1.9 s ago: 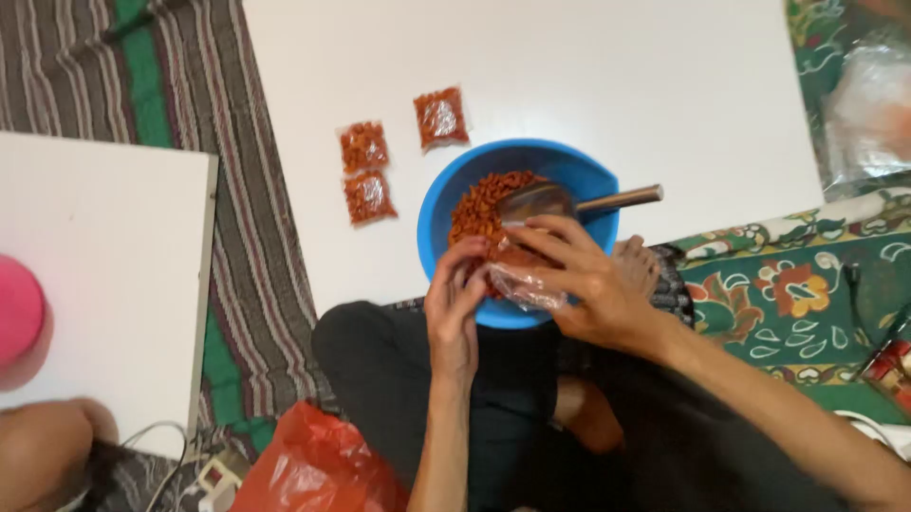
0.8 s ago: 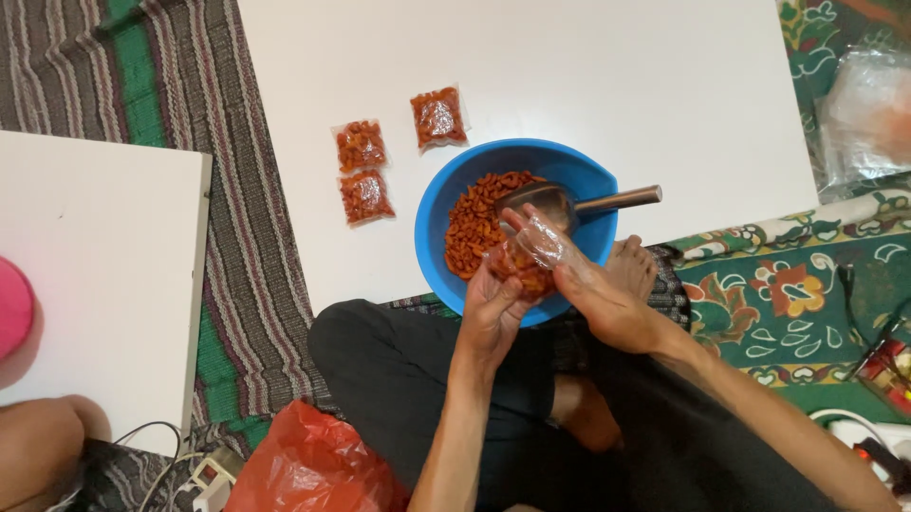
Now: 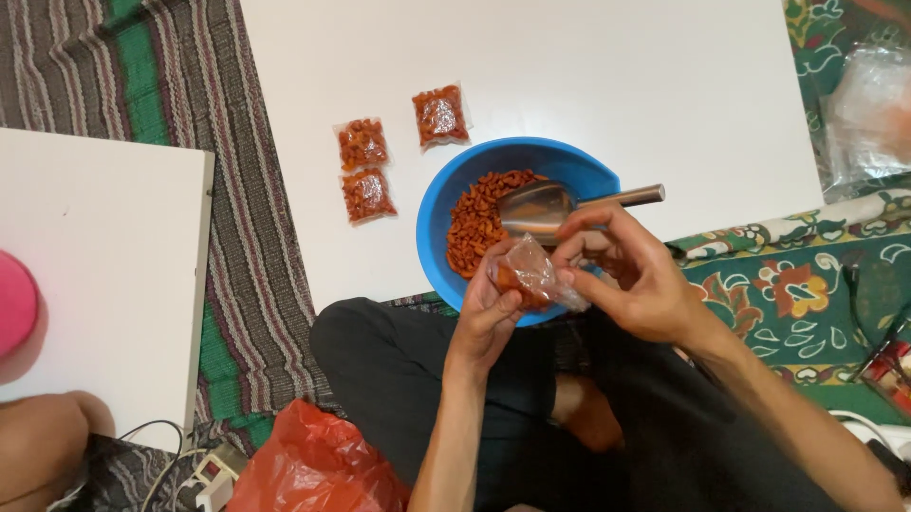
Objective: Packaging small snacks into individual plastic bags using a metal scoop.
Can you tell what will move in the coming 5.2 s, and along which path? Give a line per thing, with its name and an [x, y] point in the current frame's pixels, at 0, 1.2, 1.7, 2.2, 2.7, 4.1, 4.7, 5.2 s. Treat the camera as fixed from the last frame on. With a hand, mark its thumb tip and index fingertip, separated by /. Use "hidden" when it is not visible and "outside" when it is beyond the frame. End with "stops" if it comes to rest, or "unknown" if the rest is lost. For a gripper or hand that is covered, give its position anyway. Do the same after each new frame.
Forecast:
clear plastic snack bag: [532, 276] [434, 274] [431, 269] [429, 270] [437, 270] [503, 267] [479, 271] [503, 277]
metal scoop: [555, 206] [556, 204] [545, 194] [544, 229] [564, 224] [609, 224] [562, 206] [543, 202]
left hand: [519, 290]/[512, 236] [427, 290]/[422, 231] [422, 286]/[414, 231] [422, 288]/[413, 231] [397, 276]/[419, 230] [462, 259]/[488, 232] [443, 266]/[469, 234] [454, 271]/[486, 242]
right hand: [566, 279]/[562, 226] [587, 200]/[606, 184] [559, 198]/[569, 185] [553, 202]/[583, 202] [597, 193]/[616, 194] [676, 195]/[702, 187] [593, 195]/[617, 173] [516, 328]/[504, 229]

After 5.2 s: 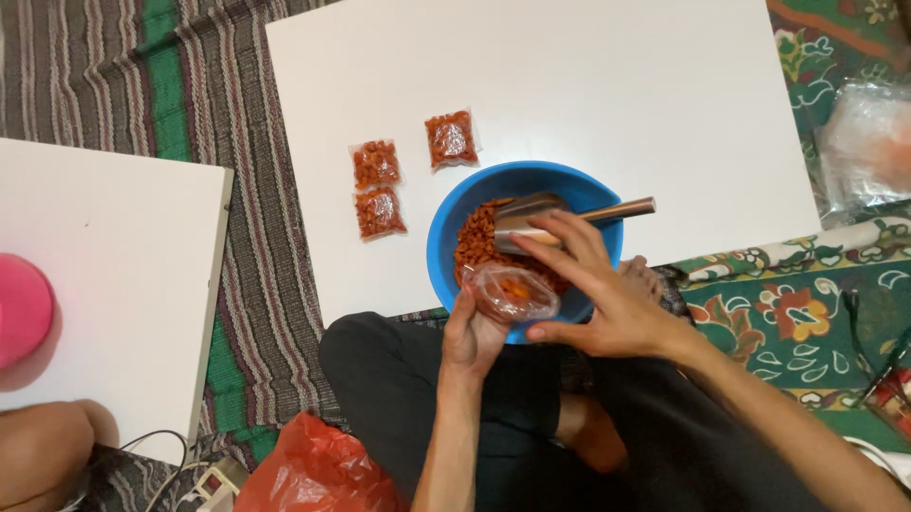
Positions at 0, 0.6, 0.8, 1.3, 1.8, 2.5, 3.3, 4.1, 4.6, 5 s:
clear plastic snack bag: [511, 293] [537, 299] [535, 299] [529, 303] [530, 307] [533, 311] [524, 303] [566, 237] [542, 262] [532, 263]
left hand: [463, 285]/[495, 258] [505, 293]/[532, 282] [505, 289]/[532, 275] [499, 309]/[529, 278] [522, 312]/[532, 298] [530, 334]/[541, 311] [536, 314]/[537, 299] [521, 282]/[523, 255] [526, 268]/[514, 248] [514, 255]/[509, 251]
right hand: [525, 341]/[516, 244] [529, 301]/[498, 256] [526, 306]/[499, 253] [538, 316]/[510, 258] [530, 344]/[513, 305] [536, 320]/[529, 306] [532, 314]/[518, 304] [616, 239]/[584, 206] [566, 254]/[538, 242] [552, 279]/[545, 242]

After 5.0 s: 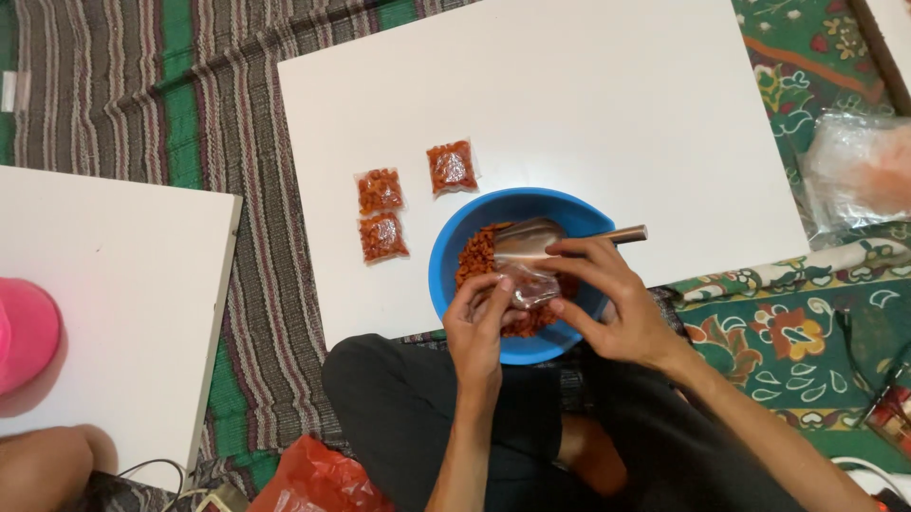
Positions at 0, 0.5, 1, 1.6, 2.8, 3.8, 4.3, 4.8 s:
clear plastic snack bag: [528, 289] [521, 289] [519, 289] [516, 297] [518, 318] [443, 320] [440, 320] [450, 314]
metal scoop: [542, 242] [542, 242] [542, 242] [542, 242] [542, 242] [548, 249] [550, 264] [563, 265]
left hand: [511, 281]/[505, 278] [512, 287]/[509, 291] [483, 293]/[474, 278] [514, 296]/[487, 284] [492, 303]/[499, 272] [425, 303]/[449, 288] [419, 306]/[443, 273] [422, 310]/[447, 271]
right hand: [548, 303]/[539, 267] [537, 289]/[549, 277] [545, 279]/[553, 264] [526, 291]/[525, 282] [540, 306]/[529, 292] [566, 244]/[568, 244] [575, 247]/[590, 248] [595, 240]/[611, 245]

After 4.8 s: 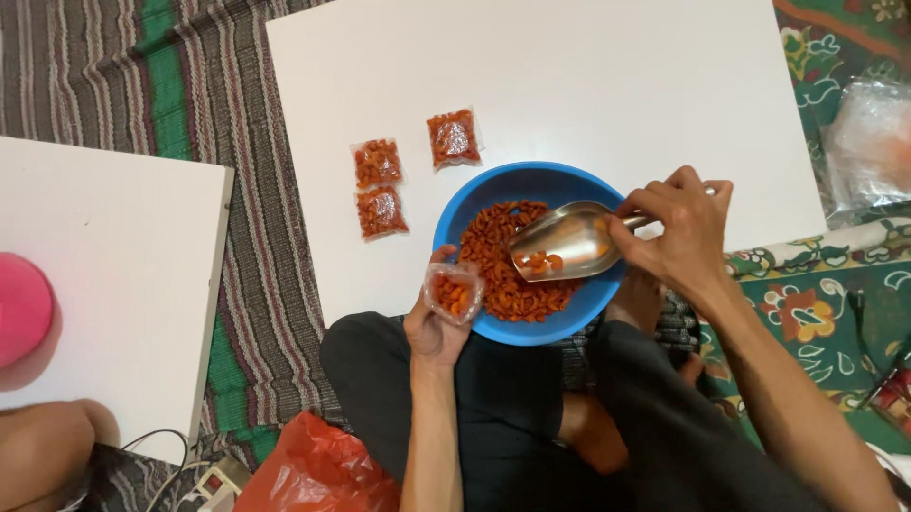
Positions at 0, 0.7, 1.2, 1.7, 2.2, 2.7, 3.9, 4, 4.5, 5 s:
clear plastic snack bag: [453, 292] [522, 295] [519, 297] [514, 289] [527, 267] [552, 291] [551, 292] [549, 294] [546, 310] [539, 298]
metal scoop: [574, 240] [632, 259] [612, 267] [635, 232] [606, 234] [573, 236] stops
left hand: [423, 287]/[450, 246] [495, 281]/[507, 251] [500, 285]/[516, 254] [486, 282]/[506, 253] [522, 296]/[477, 232] [560, 313]/[536, 264] [544, 312]/[524, 260] [542, 313]/[524, 261] [539, 327]/[531, 265] [523, 313]/[519, 260]
right hand: [608, 214]/[625, 218] [703, 223]/[713, 227] [683, 236]/[697, 242] [722, 215]/[735, 212] [570, 328]/[562, 244] [553, 295]/[549, 272] [548, 294]/[524, 266] [550, 297]/[529, 270] [566, 311]/[571, 237] [564, 323]/[567, 310]

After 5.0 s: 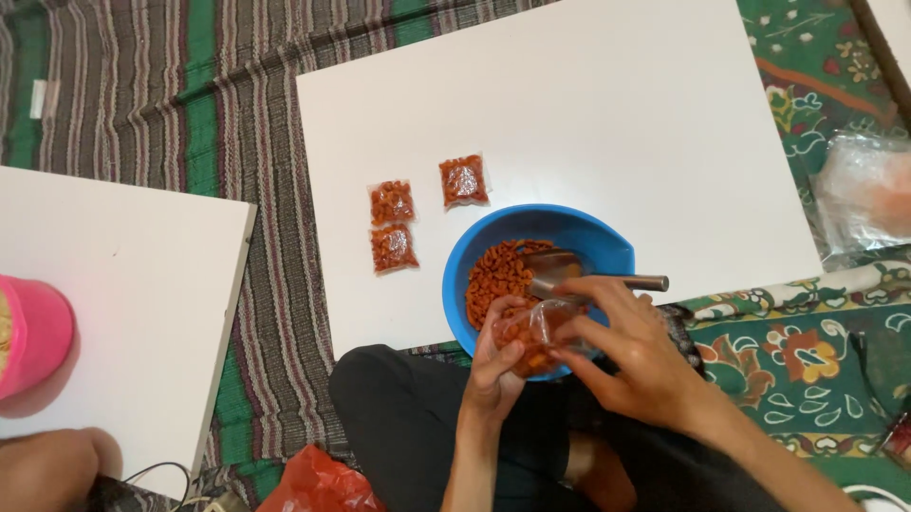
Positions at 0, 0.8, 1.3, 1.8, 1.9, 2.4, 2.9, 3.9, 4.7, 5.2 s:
clear plastic snack bag: [537, 334] [514, 278] [517, 259] [519, 256] [522, 251] [512, 240] [527, 255] [498, 240] [497, 245] [535, 264]
metal scoop: [565, 273] [591, 264] [646, 254] [584, 253] [592, 255] [617, 272] [635, 205] [588, 278] [590, 290] [681, 242]
left hand: [521, 348]/[518, 298] [489, 280]/[500, 226] [484, 252]/[504, 216] [487, 251]/[506, 217] [490, 245]/[505, 215] [480, 235]/[492, 205] [506, 261]/[512, 217] [470, 238]/[491, 211] [468, 243]/[489, 214] [509, 270]/[517, 225]
right hand: [560, 358]/[564, 346] [643, 276]/[616, 231] [725, 254]/[674, 228] [610, 241]/[589, 224] [619, 245]/[596, 223] [651, 245]/[635, 228] [698, 153]/[686, 128] [621, 264]/[601, 243] [628, 271]/[612, 253] [794, 182]/[757, 163]

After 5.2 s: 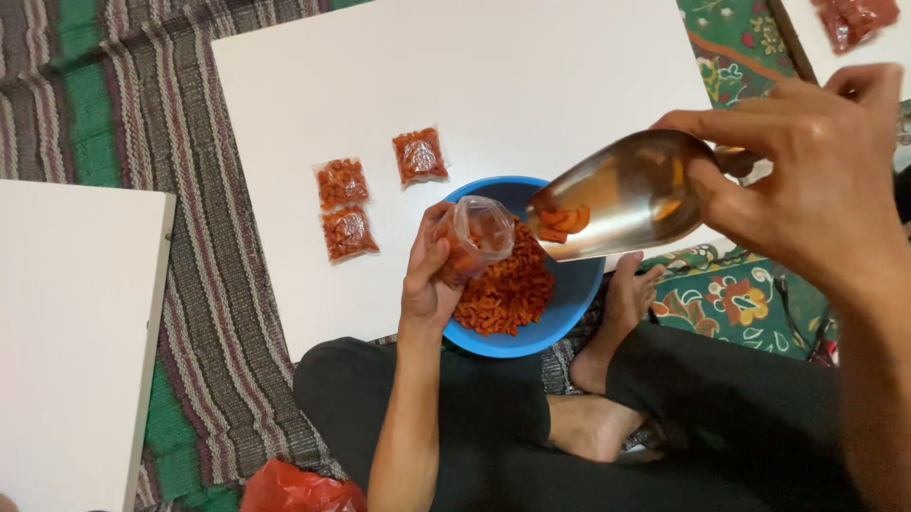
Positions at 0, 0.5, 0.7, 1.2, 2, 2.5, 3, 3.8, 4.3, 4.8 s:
clear plastic snack bag: [474, 240] [481, 238] [475, 234] [506, 243] [573, 280] [630, 253] [628, 273] [579, 303] [563, 283] [588, 301]
metal scoop: [626, 196] [614, 180] [575, 218] [596, 255] stops
left hand: [450, 248]/[450, 203] [455, 244]/[462, 199] [438, 233]/[454, 198] [483, 263]/[480, 205] [563, 294]/[543, 253] [604, 299]/[584, 226] [623, 323]/[610, 233] [585, 293]/[574, 292] [550, 278]/[544, 270] [594, 304]/[594, 295]
right hand: [702, 142]/[672, 126] [739, 117]/[700, 74] [622, 221]/[616, 175] [493, 284]/[493, 217] [613, 294]/[546, 258] [650, 284]/[649, 227] [656, 287]/[630, 250] [602, 327]/[611, 329] [676, 268]/[685, 260] [691, 268]/[694, 252]

